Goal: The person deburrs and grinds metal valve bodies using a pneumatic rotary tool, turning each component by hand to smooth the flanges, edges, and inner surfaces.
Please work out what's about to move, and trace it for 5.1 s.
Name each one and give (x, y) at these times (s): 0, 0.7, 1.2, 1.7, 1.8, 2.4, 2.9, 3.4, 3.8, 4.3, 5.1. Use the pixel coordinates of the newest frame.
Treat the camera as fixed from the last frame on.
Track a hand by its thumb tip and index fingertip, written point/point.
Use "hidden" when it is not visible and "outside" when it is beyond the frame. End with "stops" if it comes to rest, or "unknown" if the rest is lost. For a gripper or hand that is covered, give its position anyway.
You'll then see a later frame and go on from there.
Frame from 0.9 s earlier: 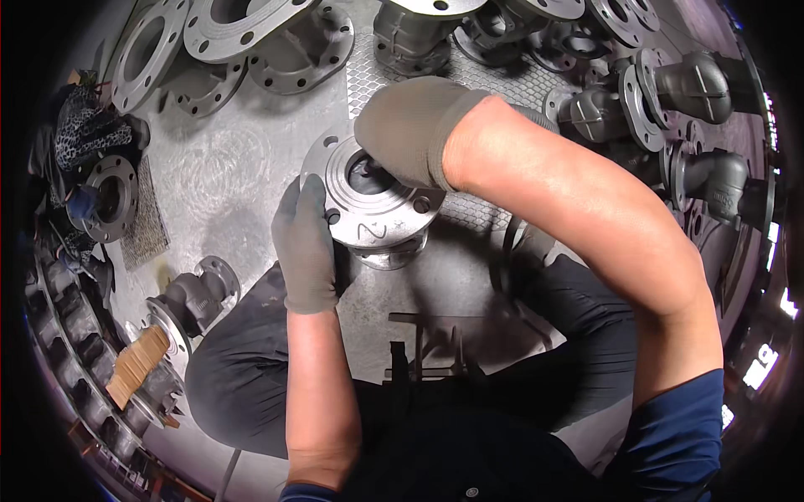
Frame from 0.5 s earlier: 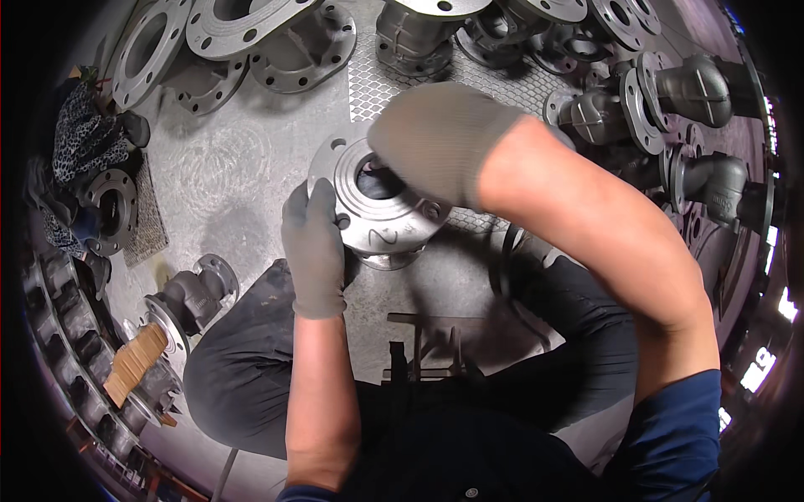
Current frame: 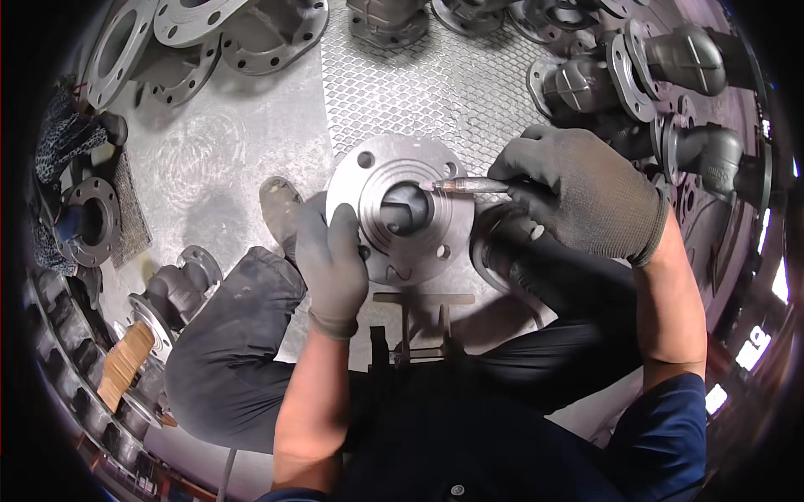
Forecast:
flanged metal valve body: (400, 211) (414, 214) (427, 207) (418, 210) (419, 212) (422, 210) (420, 194) (402, 170) (327, 188) (327, 204) (337, 226)
pneumatic rotary grinder with hose: (492, 186) (541, 201) (478, 200) hidden hidden hidden (539, 159) (485, 163) (385, 142) (459, 161) (347, 259)
left hand: (342, 211)/(342, 199) (390, 217)/(375, 194) (387, 212)/(373, 177) (386, 209)/(365, 173) (389, 210)/(369, 176) (388, 205)/(366, 172) (376, 194)/(361, 172) (356, 162)/(341, 151) (371, 232)/(323, 159) (297, 245)/(258, 211) (314, 267)/(257, 212)
right hand: (520, 195)/(509, 175) (572, 217)/(554, 196) (511, 231)/(494, 208) (439, 218)/(444, 215) (434, 223)/(439, 218) (444, 213)/(444, 203) (551, 181)/(528, 160) (458, 175)/(456, 174) (365, 158)/(371, 145) (451, 175)/(448, 149) (362, 291)/(345, 242)

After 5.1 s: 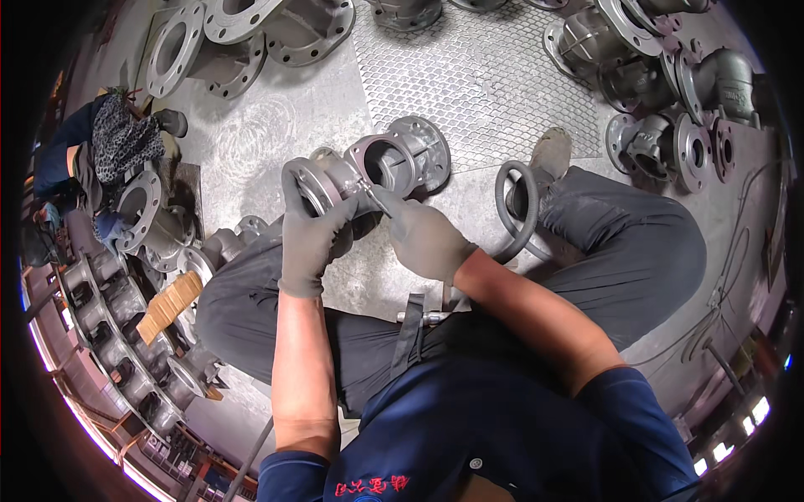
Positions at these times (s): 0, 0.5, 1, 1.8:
pneumatic rotary grinder with hose: (379, 202) (375, 194) (365, 201) (438, 137)
left hand: (347, 205)/(301, 164) (338, 184)/(298, 164) (325, 172)/(292, 169) (335, 176)/(301, 164)
right hand: (393, 232)/(378, 187) (390, 229)/(378, 185) (389, 232)/(370, 186) (460, 140)/(449, 144)

